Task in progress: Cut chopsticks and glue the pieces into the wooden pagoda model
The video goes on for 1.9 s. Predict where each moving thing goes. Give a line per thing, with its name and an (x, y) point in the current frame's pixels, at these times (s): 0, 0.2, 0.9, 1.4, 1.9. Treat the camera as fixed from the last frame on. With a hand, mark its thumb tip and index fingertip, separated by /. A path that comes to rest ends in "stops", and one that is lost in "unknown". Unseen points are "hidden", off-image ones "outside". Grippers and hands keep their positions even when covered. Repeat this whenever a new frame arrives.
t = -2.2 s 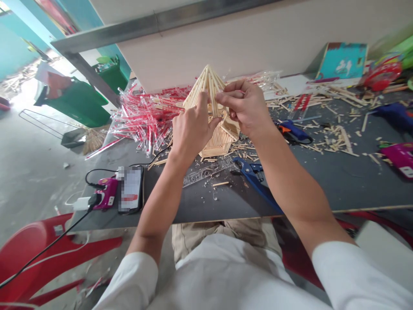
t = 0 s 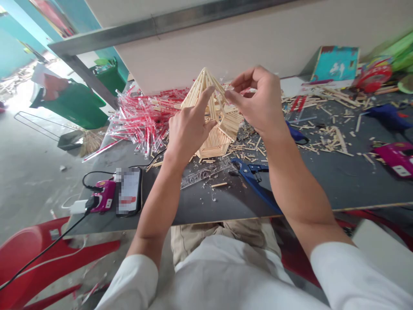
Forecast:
left hand: (213, 121)/(212, 88) (209, 120)/(207, 90) (202, 119)/(203, 105) (149, 108)/(152, 106) (222, 182)/(222, 183)
right hand: (217, 90)/(232, 88) (213, 98)/(225, 98) (212, 101)/(223, 102) (252, 104)/(264, 111) (251, 120)/(251, 126)

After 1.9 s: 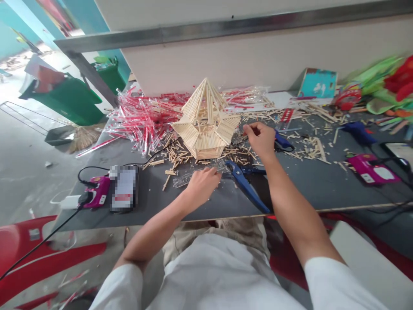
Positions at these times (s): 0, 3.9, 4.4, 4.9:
left hand: (217, 181)/(216, 182) (176, 120)/(172, 116) (176, 99)/(169, 97) (156, 65)/(163, 78)
right hand: (245, 126)/(245, 131) (246, 140)/(240, 138) (246, 140)/(239, 141) (244, 142)/(235, 142)

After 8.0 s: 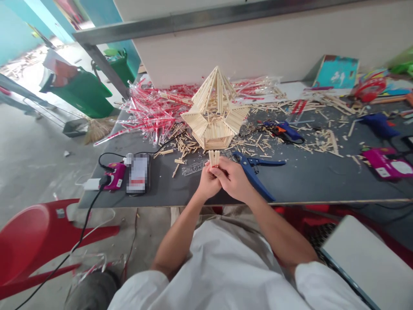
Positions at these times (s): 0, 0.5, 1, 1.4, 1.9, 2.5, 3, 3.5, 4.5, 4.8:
bunch of wooden chopsticks: (214, 161) (229, 165) (261, 154) (243, 170) (221, 174) (207, 178) (186, 173) (184, 169) stops
clear and red plastic wrapper: (214, 169) (223, 173) (165, 146) hidden hidden hidden hidden hidden hidden hidden
single wooden chopstick: hidden hidden hidden hidden hidden hidden (252, 168) (233, 131) (227, 123) (227, 125)
left hand: (227, 170)/(223, 177) (220, 174)/(215, 177) (169, 144)/(160, 149) (157, 108)/(140, 95) (174, 125)/(172, 122) (205, 183)/(205, 186) (195, 177)/(197, 170) (237, 152)/(238, 156) (229, 126)/(229, 133) (228, 126)/(227, 133)
right hand: (211, 170)/(210, 173) (241, 171)/(241, 167) (284, 168)/(290, 166) (265, 181)/(268, 181) (239, 183)/(241, 184) (229, 181)/(231, 180) (277, 164)/(286, 159) (229, 117)/(238, 108) (228, 87)/(233, 84) (227, 95)/(236, 83)

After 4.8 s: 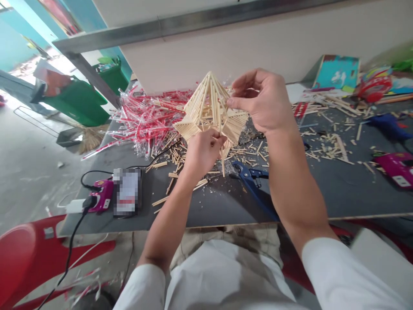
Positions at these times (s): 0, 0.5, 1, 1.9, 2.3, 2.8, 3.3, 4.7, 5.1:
left hand: (225, 138)/(224, 145) (227, 135)/(226, 144) (224, 132)/(224, 143) (225, 131)/(225, 142) (221, 130)/(226, 134) (222, 127)/(230, 127) (221, 125)/(228, 127) stops
right hand: (223, 103)/(232, 89) (221, 99)/(227, 96) (219, 106)/(228, 93) (215, 105)/(228, 92) stops

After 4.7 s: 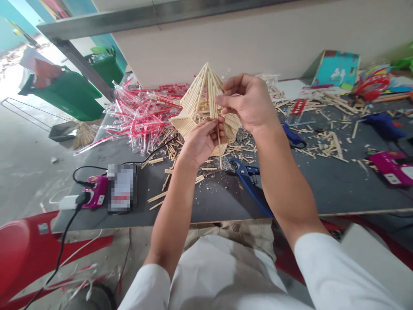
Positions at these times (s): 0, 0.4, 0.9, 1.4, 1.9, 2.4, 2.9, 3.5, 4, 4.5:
single wooden chopstick: (218, 130) (218, 129) (218, 132) (229, 162) (220, 174) (219, 174) (220, 175) (207, 171) (203, 166) (204, 168)
blue cutting pliers: (247, 177) (247, 177) (247, 177) (247, 177) (247, 177) (247, 177) (247, 177) (247, 177) (252, 179) (233, 183)
left hand: (219, 120)/(223, 121) (218, 120)/(223, 122) (219, 121)/(223, 122) (233, 157)/(240, 163) (221, 176)/(227, 183) (218, 175)/(224, 183) (218, 176)/(225, 182) (209, 174)/(216, 170) (197, 171)/(208, 162) (203, 170)/(206, 168)
right hand: (211, 99)/(225, 90) (211, 100)/(225, 89) (218, 97)/(229, 88) (251, 132)/(243, 131) (228, 172)/(225, 174) (227, 170)/(224, 171) (228, 172)/(225, 173) (239, 186)/(248, 164) (254, 188)/(260, 169) (236, 183)/(236, 193)

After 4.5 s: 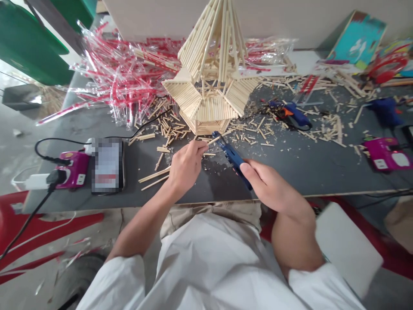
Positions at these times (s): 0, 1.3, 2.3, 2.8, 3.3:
blue cutting pliers: (239, 164) (225, 162) (225, 157) (226, 158) (231, 166)
right hand: (241, 163)/(237, 174) (229, 167)/(220, 166) (230, 166)/(228, 177) (232, 166)/(229, 179) (228, 173)/(241, 171)

